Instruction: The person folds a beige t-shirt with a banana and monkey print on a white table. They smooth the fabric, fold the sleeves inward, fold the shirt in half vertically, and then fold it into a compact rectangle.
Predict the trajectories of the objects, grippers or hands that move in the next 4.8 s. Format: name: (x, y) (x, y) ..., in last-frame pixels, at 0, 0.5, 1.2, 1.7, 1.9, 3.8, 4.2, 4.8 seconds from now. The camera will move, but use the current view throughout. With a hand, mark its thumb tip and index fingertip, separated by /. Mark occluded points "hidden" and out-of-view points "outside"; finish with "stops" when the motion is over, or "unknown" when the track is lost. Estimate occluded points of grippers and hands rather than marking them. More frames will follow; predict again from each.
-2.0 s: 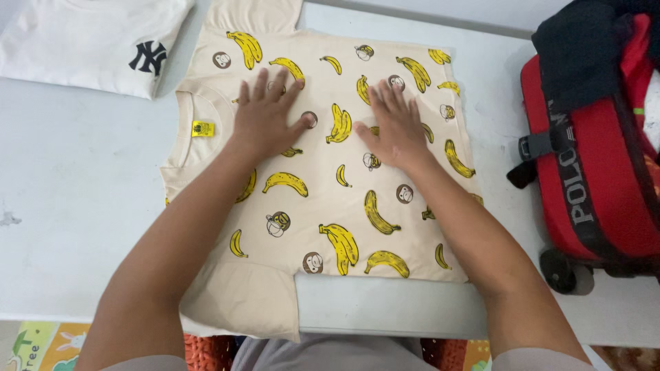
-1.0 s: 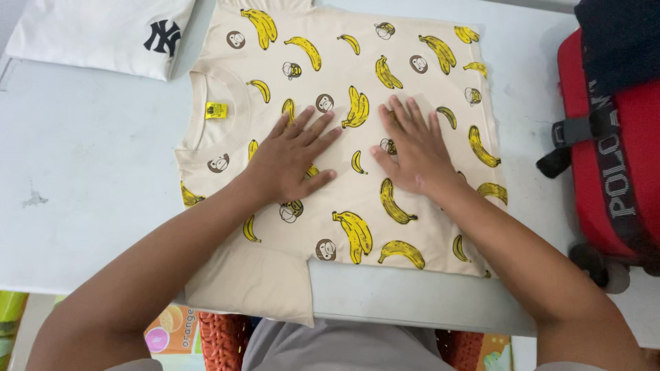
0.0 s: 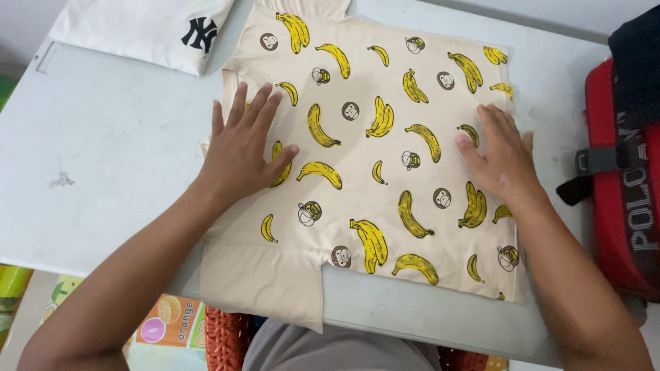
left hand: (295, 150)/(274, 95) (330, 104)/(319, 59) (302, 77)/(276, 36) (309, 90)/(289, 45) (294, 89)/(268, 45) unknown
right hand: (458, 140)/(483, 107) (411, 103)/(425, 65) (421, 95)/(444, 57) (387, 102)/(399, 59) (394, 102)/(408, 61) (473, 53)/(482, 31) (473, 51)/(475, 37) (489, 53)/(489, 44)

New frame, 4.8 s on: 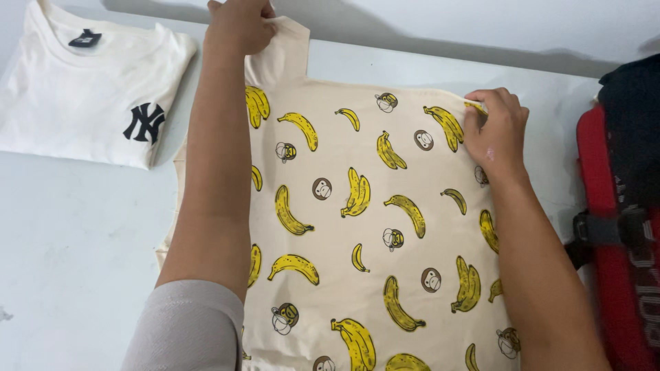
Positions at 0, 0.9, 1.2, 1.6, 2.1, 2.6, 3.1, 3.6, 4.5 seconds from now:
beige banana-print t-shirt: (342, 232) (347, 264) (340, 303) (340, 295) (349, 268) (350, 199) (349, 204) (346, 199) (347, 205)
left hand: (270, 30)/(267, 19) (188, 154)/(194, 139) (146, 307)/(157, 284) (173, 340)/(170, 285) (191, 148)/(177, 160) unknown
right hand: (470, 112)/(469, 104) (525, 171)/(519, 173) (524, 225)/(521, 229) (496, 257)/(495, 249) (461, 182)/(473, 178) (471, 130)/(477, 130) (492, 145)/(514, 152) (485, 200)/(504, 200) (507, 197)/(523, 207)

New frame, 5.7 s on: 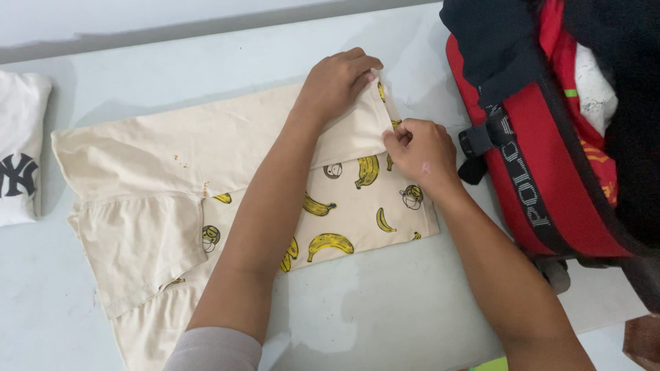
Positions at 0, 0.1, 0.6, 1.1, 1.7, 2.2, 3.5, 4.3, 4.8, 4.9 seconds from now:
beige banana-print t-shirt: (242, 188) (241, 189) (242, 183) (245, 181) (239, 197) (244, 203) (252, 190) (260, 192) (263, 201) (262, 200)
left hand: (372, 76)/(378, 69) (368, 75)/(377, 63) (360, 86)/(370, 68) (329, 123)/(333, 113) (278, 188)/(279, 181) (284, 194)/(280, 190) (195, 174)/(178, 135) (184, 173)/(154, 134) (285, 149)/(255, 110) (278, 149)/(248, 113)
right hand: (386, 137)/(397, 143) (387, 139)/(398, 144) (391, 143)/(400, 147) (371, 141)/(377, 133) (347, 176)/(349, 171) (346, 183)/(348, 182) (273, 147)/(282, 102) (342, 131)/(363, 89) (261, 167)/(257, 113) (269, 161)/(270, 110)

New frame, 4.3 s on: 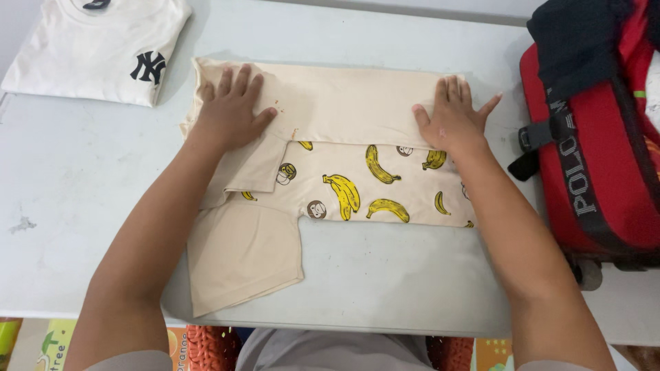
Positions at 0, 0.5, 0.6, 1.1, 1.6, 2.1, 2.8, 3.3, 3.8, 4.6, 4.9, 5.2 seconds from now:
left hand: (276, 112)/(259, 75) (368, 109)/(348, 74) (361, 109)/(340, 75) (301, 96)/(285, 67) (228, 87)/(210, 60) (203, 98)/(189, 102) (205, 119)/(177, 109) (210, 134)/(186, 109) (201, 131)/(202, 111) (241, 104)/(223, 71) (261, 100)/(237, 70) (332, 102)/(311, 72)
right hand: (416, 109)/(443, 78) (338, 124)/(347, 78) (346, 121)/(359, 78) (397, 116)/(423, 80) (395, 115)/(419, 79) (260, 208)/(259, 186) (268, 196)/(271, 188) (273, 199)/(276, 194) (273, 198)/(278, 194) (327, 120)/(334, 86) (336, 111)/(356, 76) (295, 130)/(306, 79)

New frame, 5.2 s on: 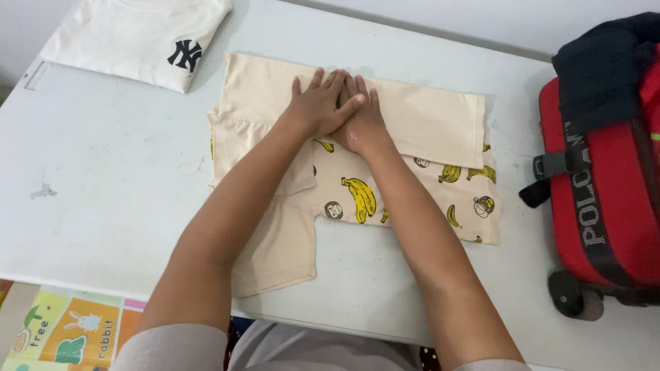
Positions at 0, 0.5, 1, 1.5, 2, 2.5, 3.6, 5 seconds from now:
left hand: (361, 102)/(343, 70) (329, 88)/(312, 63) (294, 77)/(278, 52) (278, 73)/(252, 42) (336, 109)/(347, 75) (330, 99)/(322, 68) (281, 91)/(259, 54) (304, 89)/(294, 61)
right hand: (320, 126)/(337, 77) (356, 114)/(380, 78) (416, 116)/(447, 87) (448, 113)/(479, 92) (344, 116)/(352, 79) (371, 114)/(387, 82) (447, 124)/(472, 97) (435, 121)/(459, 90)

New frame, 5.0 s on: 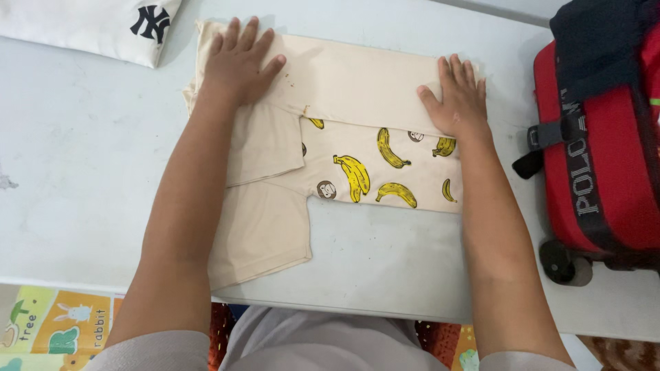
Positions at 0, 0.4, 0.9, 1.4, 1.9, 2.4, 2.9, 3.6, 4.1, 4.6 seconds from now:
left hand: (282, 60)/(271, 29) (269, 50)/(242, 19) (264, 53)/(236, 19) (263, 48)/(236, 16) (263, 47)/(237, 17) (264, 49)/(237, 17) (277, 55)/(252, 22) (323, 73)/(309, 39) (246, 63)/(220, 25) (296, 94)/(285, 54)
right hand: (420, 90)/(444, 57) (412, 71)/(444, 48) (275, 73)/(294, 34) (324, 79)/(341, 32) (365, 79)/(389, 30) (414, 77)/(446, 34) (419, 80)/(445, 51) (417, 81)/(439, 54) (439, 83)/(460, 58) (343, 107)/(354, 64)

